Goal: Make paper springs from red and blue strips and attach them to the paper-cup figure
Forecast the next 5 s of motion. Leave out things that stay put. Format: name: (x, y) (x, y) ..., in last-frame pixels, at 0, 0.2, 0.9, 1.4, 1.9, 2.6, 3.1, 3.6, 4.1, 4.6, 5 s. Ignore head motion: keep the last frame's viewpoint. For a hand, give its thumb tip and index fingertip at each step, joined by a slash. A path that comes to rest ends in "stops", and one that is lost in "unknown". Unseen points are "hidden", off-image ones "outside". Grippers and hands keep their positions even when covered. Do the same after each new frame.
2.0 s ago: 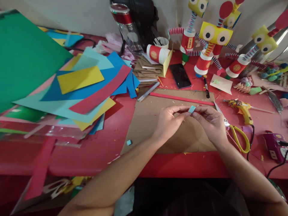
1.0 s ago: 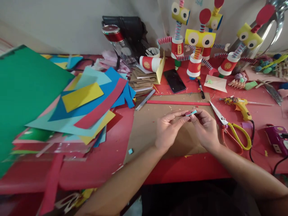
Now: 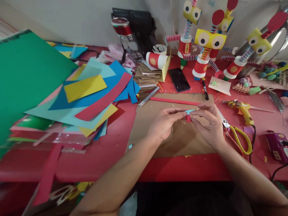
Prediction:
left hand: (189, 114)/(188, 112) (189, 114)/(189, 112) (192, 116)/(193, 110) (193, 117)/(194, 112) (192, 114)/(191, 113) (195, 117)/(195, 114) (191, 118)/(192, 114) (189, 119)/(185, 107) (192, 114)/(189, 111) (193, 116)/(191, 112) (189, 114)/(186, 110)

